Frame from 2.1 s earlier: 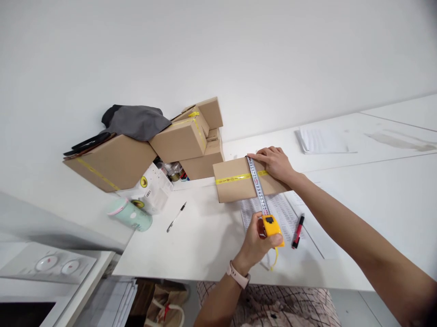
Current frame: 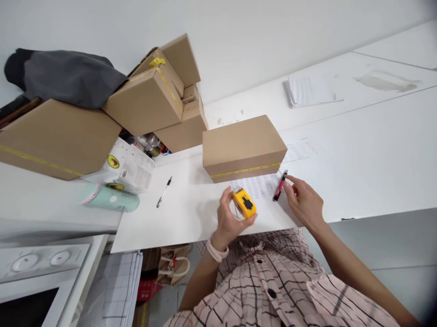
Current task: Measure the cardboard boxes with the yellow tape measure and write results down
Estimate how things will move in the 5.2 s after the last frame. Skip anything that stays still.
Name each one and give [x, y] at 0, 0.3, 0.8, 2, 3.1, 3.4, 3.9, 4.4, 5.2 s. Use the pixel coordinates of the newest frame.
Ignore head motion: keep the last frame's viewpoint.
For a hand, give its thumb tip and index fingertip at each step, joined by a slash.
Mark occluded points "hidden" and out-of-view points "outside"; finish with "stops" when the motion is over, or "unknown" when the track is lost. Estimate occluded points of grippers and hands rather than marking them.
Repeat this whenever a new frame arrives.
yellow tape measure: [244, 203] [225, 146] [235, 132] stops
red and black pen: [280, 185] [286, 185] [314, 184] [275, 194] [274, 197] [275, 198] [278, 199] [279, 200] [281, 201]
left hand: [255, 214]/[227, 187] [235, 155]/[220, 132] [210, 175]/[199, 169] [274, 233]/[265, 209] stops
right hand: [284, 185]/[282, 179] [276, 188]/[281, 190] [313, 186]/[308, 180] [262, 195]/[268, 202] stops

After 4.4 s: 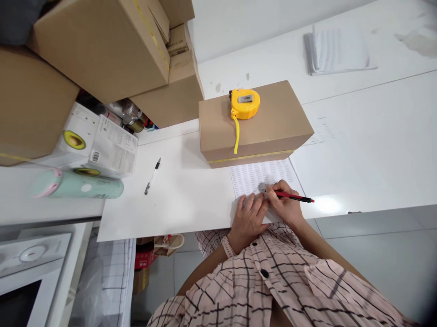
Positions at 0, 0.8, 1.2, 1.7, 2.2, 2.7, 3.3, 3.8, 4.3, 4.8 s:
yellow tape measure: [244, 104] [244, 104] [244, 104] [244, 104] [244, 104] [246, 103] [206, 121] [231, 143] [275, 222] [176, 135]
red and black pen: [292, 196] [293, 196] [292, 196] [299, 197] [305, 178] stops
left hand: [275, 224]/[267, 199] [275, 224]/[267, 200] [275, 224]/[267, 200] [276, 225]/[267, 200] [277, 211]/[274, 198] [258, 110]/[242, 87] [221, 119]/[202, 111] [251, 148]/[226, 126] [288, 236]/[282, 204] [167, 129]/[173, 119]
right hand: [266, 186]/[274, 195] [268, 186]/[275, 195] [268, 187]/[275, 195] [280, 182]/[283, 185] [318, 177]/[310, 162] [313, 174]/[307, 167] [299, 176]/[302, 165] [315, 174]/[321, 160] [301, 212]/[288, 216] [352, 67]/[364, 84]

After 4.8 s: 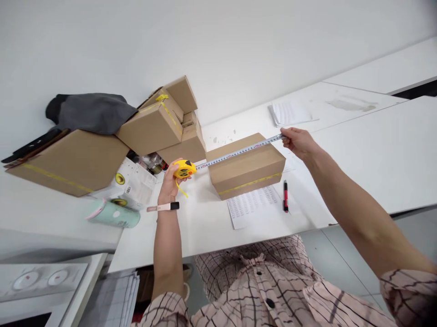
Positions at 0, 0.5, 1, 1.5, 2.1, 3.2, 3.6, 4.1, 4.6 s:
yellow tape measure: [184, 169] [199, 168] [198, 169] [263, 208] [269, 193] [209, 187] [232, 185] [259, 200] [262, 201]
cardboard box with yellow tape stripe: [245, 166] [245, 166] [245, 166] [245, 166] [245, 166] [246, 162] [241, 153] [238, 153] [237, 154]
left hand: [180, 165]/[183, 160] [194, 164]/[200, 160] [195, 166]/[198, 161] [265, 209]/[263, 198] [271, 187]/[271, 185] [214, 187]/[207, 178] [241, 189]/[231, 178] [271, 206]/[258, 194] [278, 209]/[260, 193]
right hand: [277, 128]/[288, 135] [263, 141]/[263, 146] [264, 140]/[272, 147] [232, 139]/[238, 143] [233, 140]/[241, 145] [267, 138]/[266, 139] [247, 124]/[247, 133] [239, 125]/[245, 135] [238, 128]/[246, 135]

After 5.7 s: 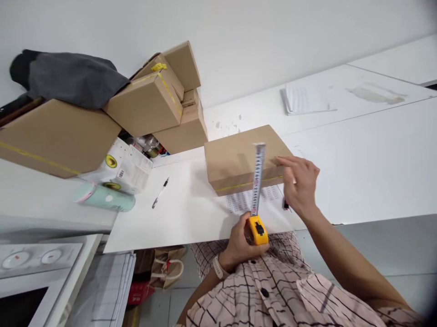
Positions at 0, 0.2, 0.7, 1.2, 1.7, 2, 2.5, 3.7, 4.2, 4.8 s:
yellow tape measure: [258, 231] [267, 246] [262, 243] [233, 166] [235, 155] stops
red and black pen: [285, 203] [285, 203] [285, 203] [289, 190] [301, 212] [277, 206] stops
left hand: [271, 250]/[254, 215] [278, 267]/[267, 226] [278, 266]/[252, 213] [243, 178]/[228, 152] [248, 192]/[249, 180] [269, 238]/[267, 219] stops
right hand: [286, 169]/[277, 162] [324, 173]/[304, 174] [276, 219]/[274, 226] [282, 191]/[285, 186] [294, 216]/[300, 212] [280, 202]/[270, 200] [259, 202]/[265, 206] stops

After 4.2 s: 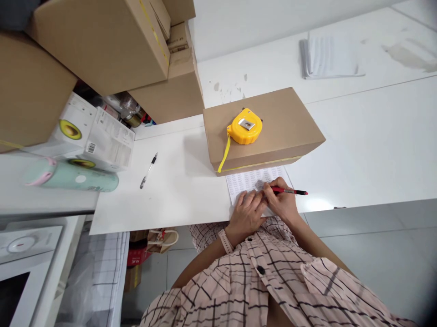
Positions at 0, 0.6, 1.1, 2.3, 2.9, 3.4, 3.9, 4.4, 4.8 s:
red and black pen: [287, 191] [288, 190] [290, 189] [290, 189] [290, 189] [290, 190] [303, 192] [311, 175] [292, 168]
left hand: [272, 218]/[266, 198] [272, 218]/[267, 198] [272, 219]/[267, 199] [273, 219]/[266, 198] [272, 219]/[266, 199] [273, 219]/[266, 198] [272, 218]/[267, 198] [272, 219]/[268, 200] [256, 156]/[245, 132]
right hand: [265, 184]/[270, 191] [265, 184]/[271, 191] [267, 183]/[272, 190] [268, 183]/[273, 190] [268, 183]/[274, 190] [269, 183]/[274, 190] [278, 181]/[282, 187] [321, 175]/[315, 159] [317, 171]/[313, 159]

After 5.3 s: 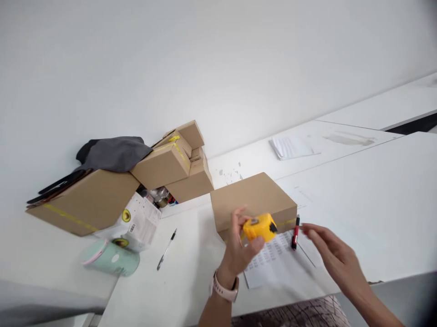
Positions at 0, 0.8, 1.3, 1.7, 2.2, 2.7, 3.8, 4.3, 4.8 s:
yellow tape measure: [259, 228] [197, 208] [204, 206] [205, 207] [266, 266] [279, 242] [224, 259] [210, 219] [264, 238]
cardboard box with yellow tape stripe: [253, 205] [253, 205] [253, 205] [253, 205] [253, 205] [253, 205] [253, 205] [252, 203] [246, 194]
left hand: [263, 234]/[245, 206] [193, 208]/[195, 204] [198, 205]/[202, 205] [198, 205]/[203, 205] [270, 283]/[261, 246] [279, 241]/[278, 233] [233, 265]/[218, 244] [213, 220]/[208, 210] [275, 250]/[259, 227]
right hand: [311, 230]/[301, 223] [276, 174]/[283, 179] [269, 180]/[270, 183] [269, 181]/[274, 187] [251, 174]/[254, 178] [239, 177]/[245, 183] [286, 183]/[283, 182] [258, 168]/[263, 176] [247, 159]/[253, 171]

